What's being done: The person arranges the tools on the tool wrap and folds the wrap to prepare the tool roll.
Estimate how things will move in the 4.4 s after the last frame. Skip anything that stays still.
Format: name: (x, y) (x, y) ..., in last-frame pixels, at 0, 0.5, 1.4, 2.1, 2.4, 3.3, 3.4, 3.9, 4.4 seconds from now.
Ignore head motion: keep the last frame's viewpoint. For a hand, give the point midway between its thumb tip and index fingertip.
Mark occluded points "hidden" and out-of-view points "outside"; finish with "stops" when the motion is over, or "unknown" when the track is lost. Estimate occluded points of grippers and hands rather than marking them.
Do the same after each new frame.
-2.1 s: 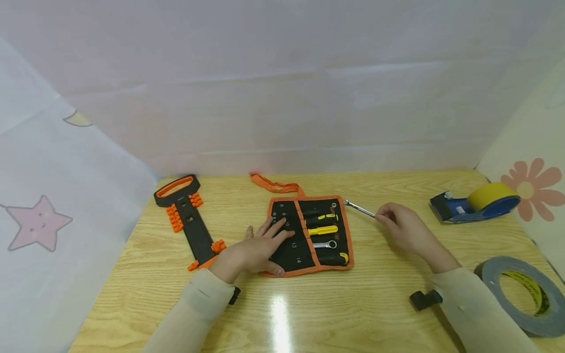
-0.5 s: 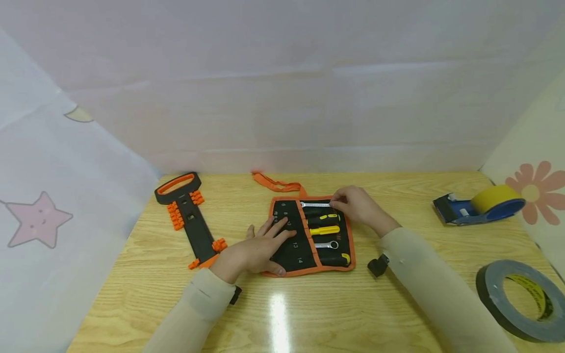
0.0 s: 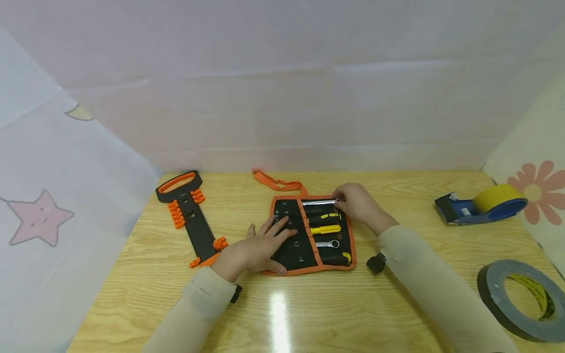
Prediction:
small silver wrench: (321, 202) (316, 202) (310, 202) stops
right hand: (326, 201) (320, 203) (309, 202) (307, 202) (317, 201) (333, 251) (333, 256) stops

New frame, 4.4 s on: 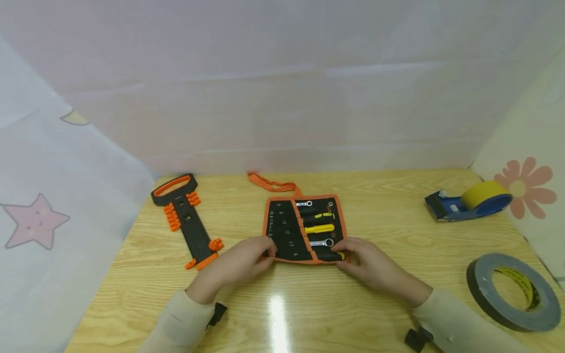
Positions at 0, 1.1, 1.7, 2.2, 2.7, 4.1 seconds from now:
left hand: (266, 260) (269, 244) (270, 241) (270, 240) (274, 248) (271, 229)
right hand: (326, 257) (329, 248) (327, 243) (326, 247) (326, 241) (326, 232)

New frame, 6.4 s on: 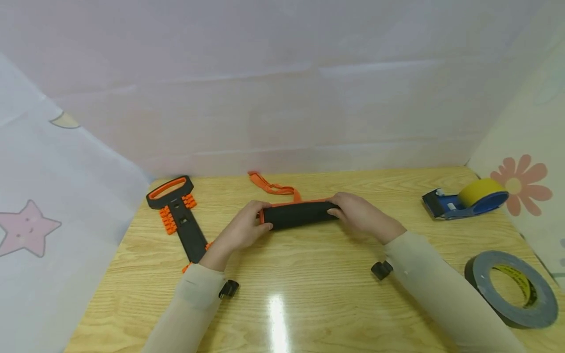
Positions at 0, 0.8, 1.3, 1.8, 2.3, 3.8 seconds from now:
black tool wrap with orange trim: (300, 214) (302, 211) (303, 211) (306, 207) (307, 202) hidden
left hand: (266, 215) (268, 212) (271, 209) (274, 204) (279, 194) unknown

